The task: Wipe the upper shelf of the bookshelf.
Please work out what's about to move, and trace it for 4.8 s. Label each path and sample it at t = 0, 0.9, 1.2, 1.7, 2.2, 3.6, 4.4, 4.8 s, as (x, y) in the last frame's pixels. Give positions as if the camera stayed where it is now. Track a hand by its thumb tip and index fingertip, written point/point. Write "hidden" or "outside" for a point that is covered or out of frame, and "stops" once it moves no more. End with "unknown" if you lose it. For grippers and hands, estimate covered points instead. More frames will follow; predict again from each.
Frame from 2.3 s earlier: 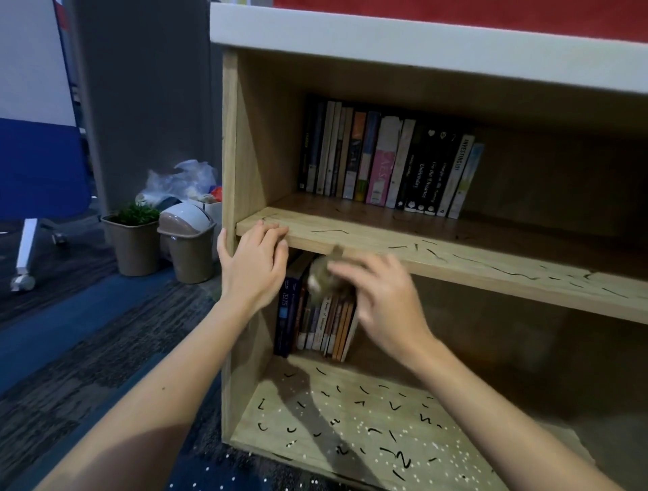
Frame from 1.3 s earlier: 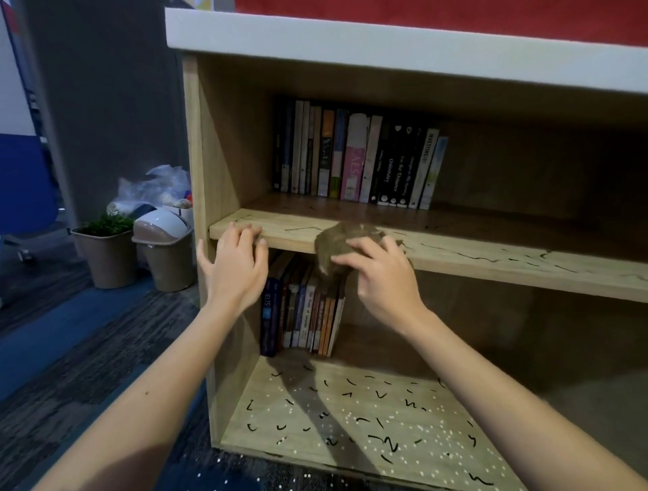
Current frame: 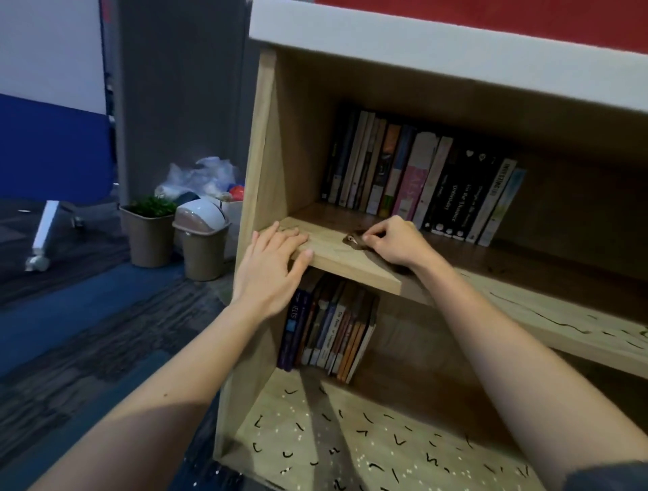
olive-brown cloth: (359, 243) (328, 246) (317, 231) (275, 226) (321, 233) (316, 233) (302, 255) (304, 258)
left hand: (308, 244)/(307, 225) (301, 245)/(305, 240) (279, 254)/(290, 242) (264, 253)/(278, 240) (266, 249)/(279, 238) (270, 246)/(280, 233) (313, 232)/(290, 222) (308, 237)/(313, 234)
right hand: (362, 233)/(357, 237) (333, 240)/(329, 238) (318, 222)/(315, 221) (283, 222)/(278, 219) (323, 227)/(316, 226) (324, 223)/(314, 222) (382, 248)/(369, 241) (380, 247)/(367, 243)

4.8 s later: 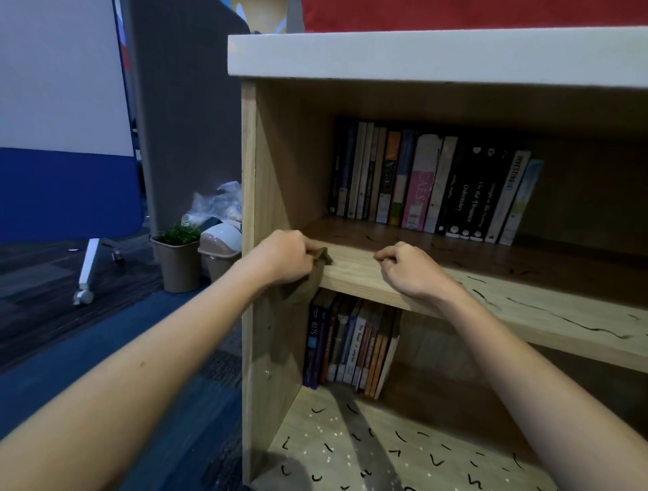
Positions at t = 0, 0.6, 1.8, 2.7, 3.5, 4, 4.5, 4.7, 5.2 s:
olive-brown cloth: (308, 277) (311, 271) (342, 236) (330, 237) (307, 263) (358, 291) (374, 298) (367, 276) (408, 286)
left hand: (309, 256)/(316, 252) (317, 246)/(323, 241) (346, 225)/(339, 223) (327, 231)/(332, 231) (313, 244)/(324, 240) (373, 262)/(384, 259) (394, 273)/(407, 271) (386, 255)/(395, 255) (426, 270)/(442, 270)
right hand: (385, 259)/(374, 256) (393, 268)/(375, 252) (379, 249)/(379, 244) (380, 247)/(378, 246) (385, 244)/(379, 237) (411, 288)/(422, 273) (426, 305)/(450, 270) (426, 305)/(447, 284) (427, 305)/(446, 277)

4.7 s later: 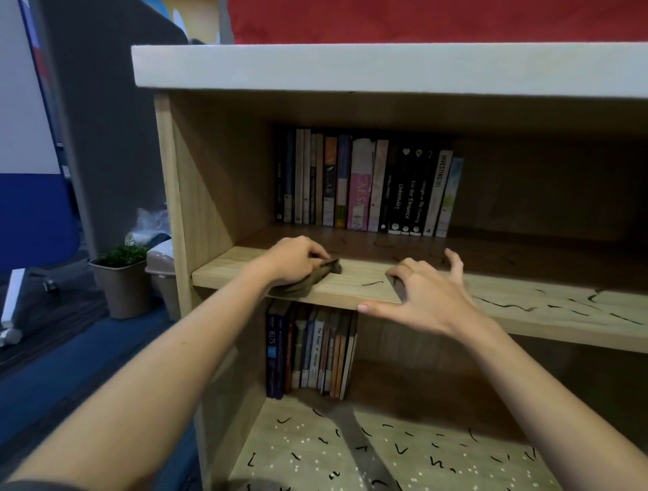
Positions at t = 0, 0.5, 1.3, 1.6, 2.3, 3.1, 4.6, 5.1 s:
olive-brown cloth: (309, 279) (347, 285) (321, 279) (299, 289) (308, 240) (308, 243) (346, 278) (336, 282)
left hand: (325, 258)/(335, 257) (363, 268)/(378, 266) (330, 248)/(338, 228) (285, 246)/(285, 245) (292, 249)/(286, 244) (292, 250)/(286, 246) (300, 255)/(310, 247) (304, 263)/(311, 257)
right hand: (359, 302)/(384, 279) (361, 302)/(383, 273) (377, 267)/(387, 243) (283, 268)/(285, 269) (316, 237)/(303, 232) (316, 238)/(295, 236) (362, 268)/(329, 269) (343, 282)/(332, 267)

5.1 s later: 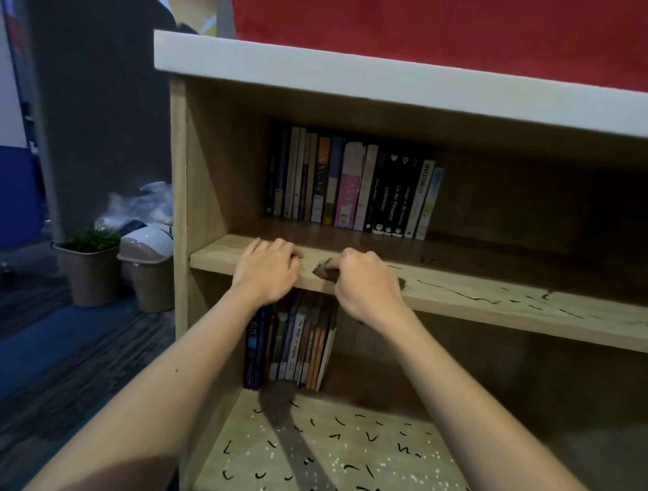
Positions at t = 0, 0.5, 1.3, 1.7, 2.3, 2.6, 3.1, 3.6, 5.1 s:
olive-brown cloth: (328, 271) (383, 281) (387, 266) (380, 265) (420, 277) (402, 273) (401, 261) (387, 258) (390, 250)
left hand: (299, 253)/(304, 248) (307, 251)/(312, 249) (354, 254)/(358, 256) (356, 252)/(357, 253) (355, 253)/(357, 254) (355, 252)/(358, 255) (353, 253)/(356, 254) (353, 253)/(355, 253) (370, 260)/(339, 246)
right hand: (337, 270)/(326, 257) (399, 276)/(379, 265) (405, 260)/(377, 259) (396, 260)/(366, 256) (436, 270)/(402, 269) (420, 264)/(386, 264) (415, 253)/(385, 255) (402, 251)/(371, 249) (401, 243)/(381, 240)

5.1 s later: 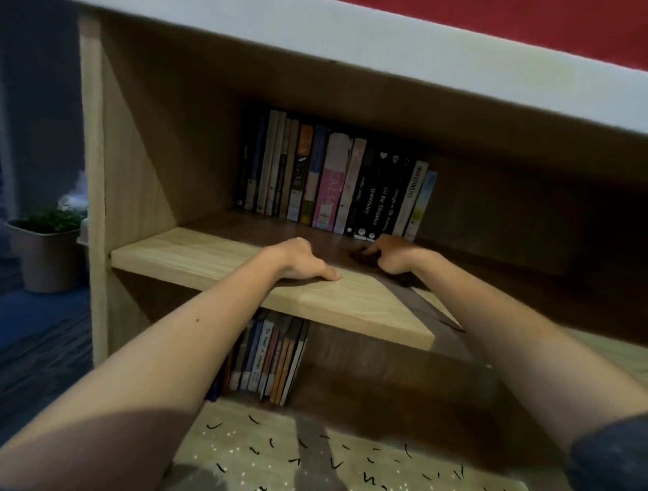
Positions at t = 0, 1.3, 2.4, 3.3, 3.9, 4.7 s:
olive-brown cloth: (371, 259) (364, 260) (382, 315) (291, 277) (325, 258) (281, 238)
left hand: (343, 272)/(310, 252) (343, 267)/(313, 251) (278, 297)/(282, 294) (253, 255)/(270, 255) (255, 235)/(257, 231) (254, 231)/(256, 222)
right hand: (383, 253)/(361, 248) (369, 256)/(343, 256) (400, 313)/(389, 303) (305, 269)/(286, 266) (335, 255)/(320, 264) (285, 235)/(267, 235)

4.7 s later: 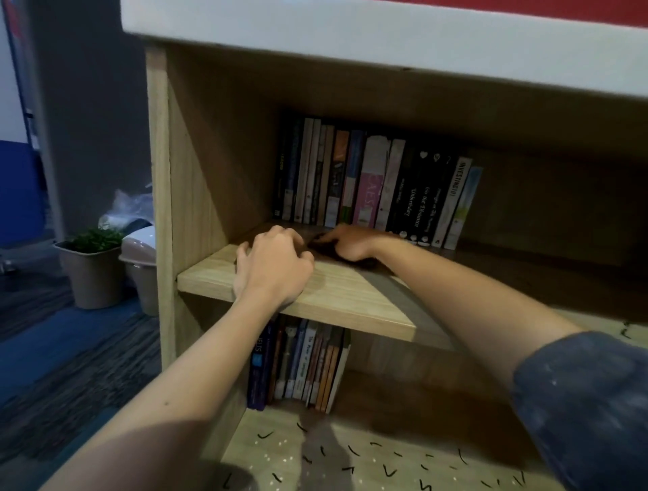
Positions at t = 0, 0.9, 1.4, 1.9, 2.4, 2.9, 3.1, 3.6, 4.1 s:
olive-brown cloth: (326, 248) (462, 339) (472, 354) (597, 365) (544, 370) (552, 372) (539, 338) (560, 378) (517, 314)
left hand: (306, 245)/(306, 235) (384, 275)/(392, 280) (440, 292)/(449, 289) (461, 294)/(458, 286) (446, 285)/(438, 273) (430, 285)/(435, 283) (430, 284)/(435, 284) (440, 286)/(436, 281) (443, 283)/(436, 275)
right hand: (331, 245)/(311, 246) (487, 326)/(447, 305) (486, 351)/(450, 310) (630, 353)/(579, 330) (499, 316)/(485, 318) (496, 321)/(468, 314) (500, 301)/(476, 300) (503, 321)/(474, 315) (485, 281)/(466, 281)

